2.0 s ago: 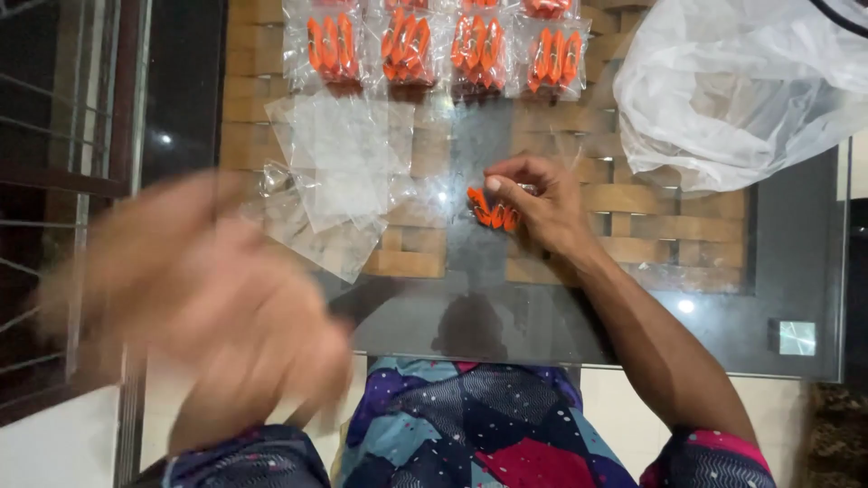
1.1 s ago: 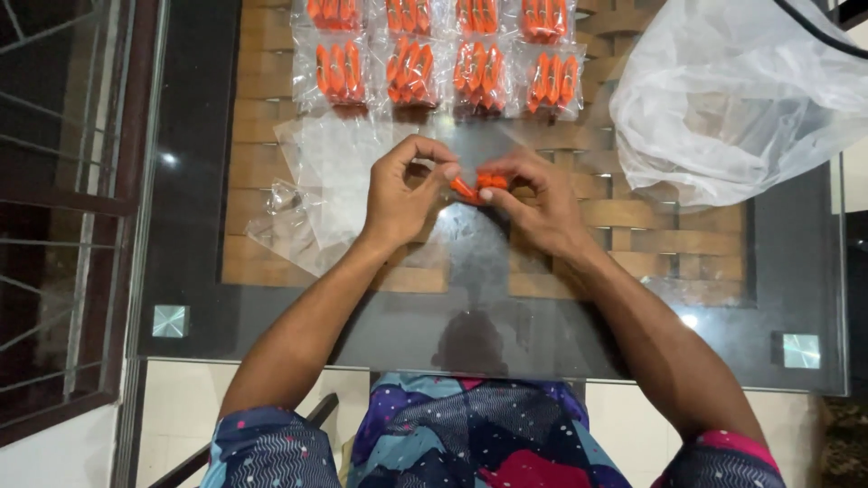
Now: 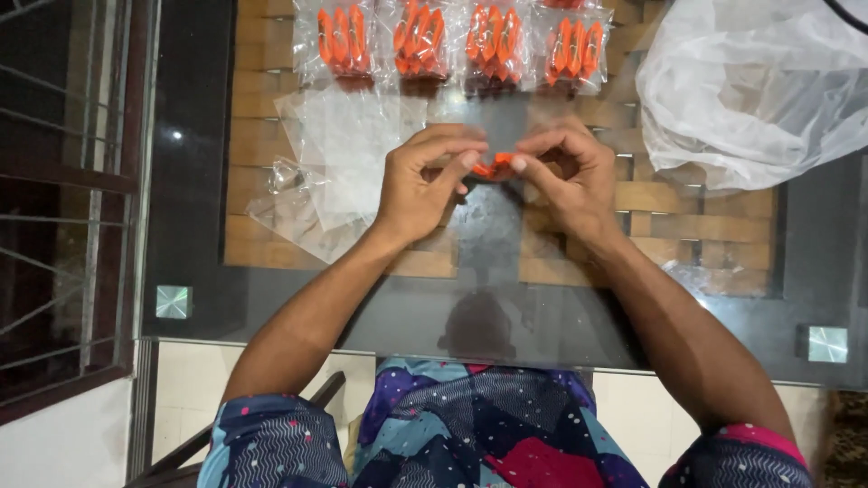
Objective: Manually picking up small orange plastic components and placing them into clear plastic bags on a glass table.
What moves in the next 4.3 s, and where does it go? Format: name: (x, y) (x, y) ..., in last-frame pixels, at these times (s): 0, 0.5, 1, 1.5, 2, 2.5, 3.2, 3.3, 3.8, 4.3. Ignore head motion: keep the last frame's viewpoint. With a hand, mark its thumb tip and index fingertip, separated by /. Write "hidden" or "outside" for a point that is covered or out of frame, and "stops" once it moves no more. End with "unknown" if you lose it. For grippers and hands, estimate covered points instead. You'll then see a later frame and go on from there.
clear bag of orange clips: (494, 163) (501, 168) (502, 177) (508, 152) (509, 167) (509, 157) (514, 144) (512, 147) (507, 150) (503, 155)
pile of empty clear plastic bags: (335, 163) (335, 163) (335, 163) (335, 163) (335, 163) (335, 163) (324, 171) (324, 171) (292, 175) (293, 184)
left hand: (480, 156)/(487, 148) (466, 147)/(472, 150) (489, 174)/(448, 93) (481, 167)/(474, 126) (484, 168)/(477, 145) (485, 168)/(474, 128) (446, 179)/(430, 130) (432, 187)/(417, 128) (359, 218)/(350, 180) (464, 188)/(442, 102)
right hand: (514, 156)/(518, 146) (542, 139)/(543, 145) (531, 153)/(555, 124) (505, 177)/(520, 138) (495, 186)/(503, 136) (507, 167)/(518, 132) (519, 157)/(522, 134) (515, 156)/(519, 140) (509, 161)/(512, 138) (506, 166)/(509, 130)

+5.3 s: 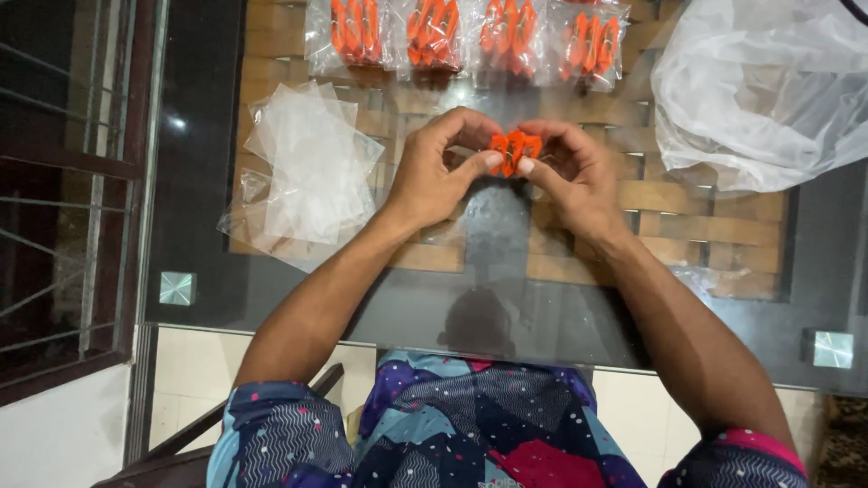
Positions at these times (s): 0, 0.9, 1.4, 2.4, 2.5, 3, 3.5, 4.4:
clear bag of orange clips: (514, 150) (525, 177) (521, 164) (510, 170) (516, 161) (516, 144) (523, 144) (519, 133)
left hand: (508, 155)/(501, 129) (503, 177)/(505, 165) (513, 170)/(510, 145) (490, 138)/(480, 107) (500, 151)/(477, 90) (483, 138)/(496, 131) (511, 163)/(491, 102) (493, 177)/(483, 92)
right hand: (514, 164)/(524, 122) (597, 106)/(608, 84) (541, 146)/(556, 126) (527, 165)/(533, 140) (530, 161)/(542, 129) (528, 156)/(538, 123) (531, 157)/(553, 107) (528, 156)/(558, 103)

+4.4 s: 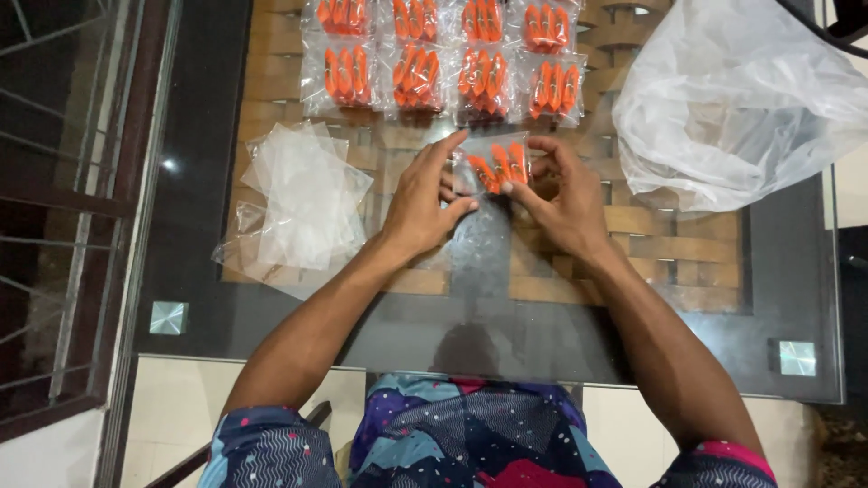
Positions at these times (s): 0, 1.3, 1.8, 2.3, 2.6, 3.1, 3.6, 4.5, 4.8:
clear bag of orange clips: (496, 165) (491, 173) (489, 183) (492, 183) (493, 182) (493, 175) (499, 174) (534, 146) (539, 141)
left hand: (474, 205)/(463, 130) (468, 197)/(468, 157) (475, 194)/(461, 148) (477, 179)/(473, 163) (471, 176)/(472, 153) (475, 183)/(470, 151) (482, 182)/(475, 152) (487, 201)/(488, 162) (504, 227)/(504, 180)
right hand: (505, 185)/(529, 139) (498, 203)/(522, 153) (497, 213)/(525, 135) (497, 206)/(507, 159) (491, 202)/(500, 168) (498, 186)/(512, 156) (493, 187)/(507, 158) (548, 156)/(556, 142) (560, 134)/(581, 98)

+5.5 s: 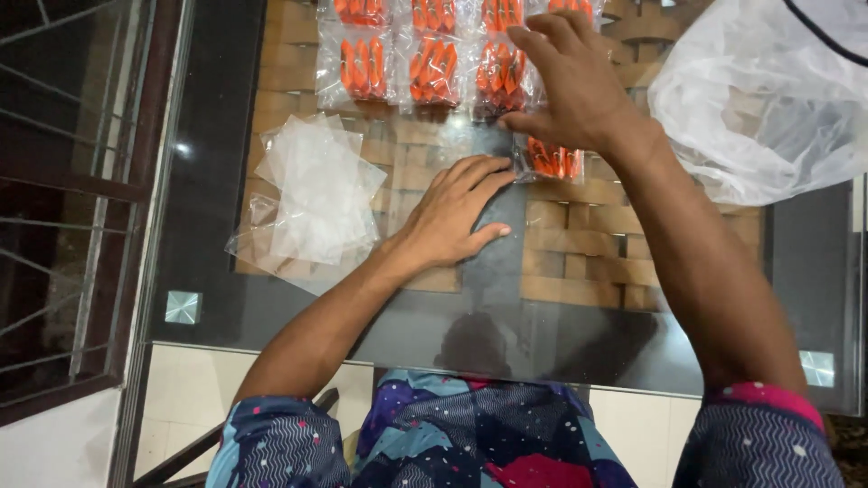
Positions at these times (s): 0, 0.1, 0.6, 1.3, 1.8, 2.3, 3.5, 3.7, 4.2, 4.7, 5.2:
clear bag of orange clips: (500, 70) (500, 70) (505, 76) (478, 151) (462, 174) (468, 170) (480, 163) (484, 163) (484, 164) (497, 158) (494, 158)
pile of empty clear plastic bags: (312, 199) (312, 199) (312, 199) (288, 199) (286, 204) (276, 202) (285, 213) stops
left hand: (508, 230)/(513, 174) (508, 229)/(513, 175) (506, 232)/(510, 181) (360, 240)/(362, 197) (352, 206)/(272, 160) (333, 213)/(285, 163) (462, 194)/(446, 151) (466, 195)/(452, 150) (495, 187)/(492, 162) (527, 188)/(525, 156) (518, 185)/(525, 146)
right hand: (500, 120)/(513, 27) (493, 120)/(498, 24) (484, 107)/(499, 27) (467, 121)/(464, 100) (463, 154)/(443, 127) (535, 113)/(526, 83) (551, 182)/(590, 122) (552, 198)/(579, 134) (553, 180)/(586, 137) (553, 188)/(574, 146) (558, 196)/(589, 120)

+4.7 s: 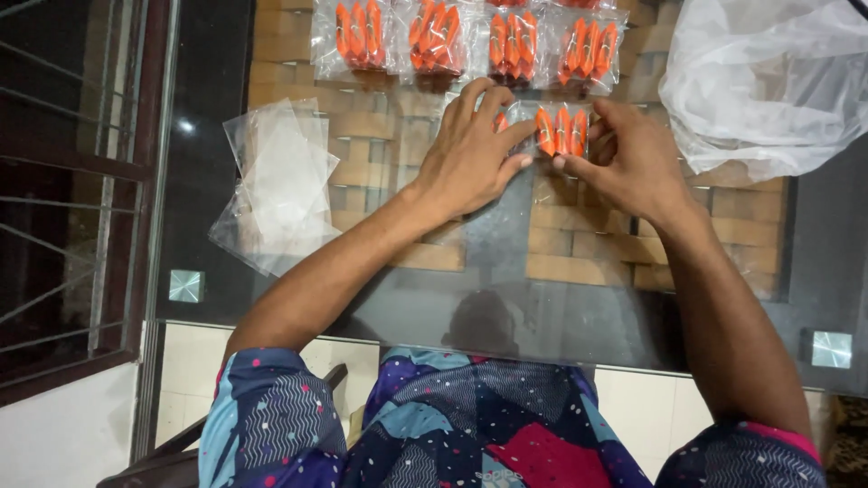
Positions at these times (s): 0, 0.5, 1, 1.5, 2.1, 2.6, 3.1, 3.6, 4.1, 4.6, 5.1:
clear bag of orange clips: (499, 129) (495, 129) (480, 135) stops
left hand: (530, 161)/(528, 126) (521, 157)/(528, 116) (483, 171)/(470, 102) (476, 167)/(460, 120) (467, 168)/(461, 120) (476, 160)/(465, 128) (482, 157)/(457, 114) (475, 144)/(455, 105) unknown
right hand: (558, 161)/(581, 115) (563, 169)/(597, 86) (554, 170)/(567, 109) (568, 162)/(569, 117) (571, 163)/(583, 108) (573, 162)/(585, 111) (561, 169)/(582, 111) (546, 160)/(591, 99) (547, 145)/(591, 98) (548, 148)/(585, 105) (544, 149)/(582, 105)

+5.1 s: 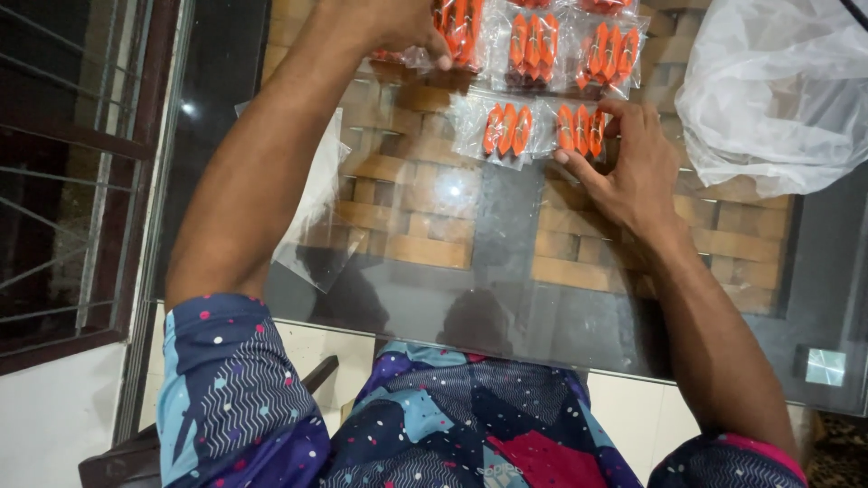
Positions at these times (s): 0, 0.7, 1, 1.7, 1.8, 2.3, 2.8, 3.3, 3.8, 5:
clear bag of orange clips: (456, 23) (437, 84) (479, 145) (514, 182) (517, 180) (516, 171) (515, 175) (511, 180) stops
left hand: (451, 71)/(417, 45) (431, 103)/(449, 51) (478, 153)/(476, 112) (495, 170)/(475, 137) (498, 172)/(480, 142) (493, 166)/(496, 147) (502, 173)/(501, 151) (509, 186)/(506, 160) (507, 193)/(500, 154) (504, 186)/(501, 168)
right hand: (560, 151)/(600, 110) (564, 146)/(600, 110) (571, 149)/(593, 117) (522, 187)/(547, 133) (523, 187)/(551, 130) (516, 190)/(540, 143) (504, 198)/(517, 162) (492, 205)/(504, 171) (499, 208)/(510, 187) (575, 201)/(572, 175)

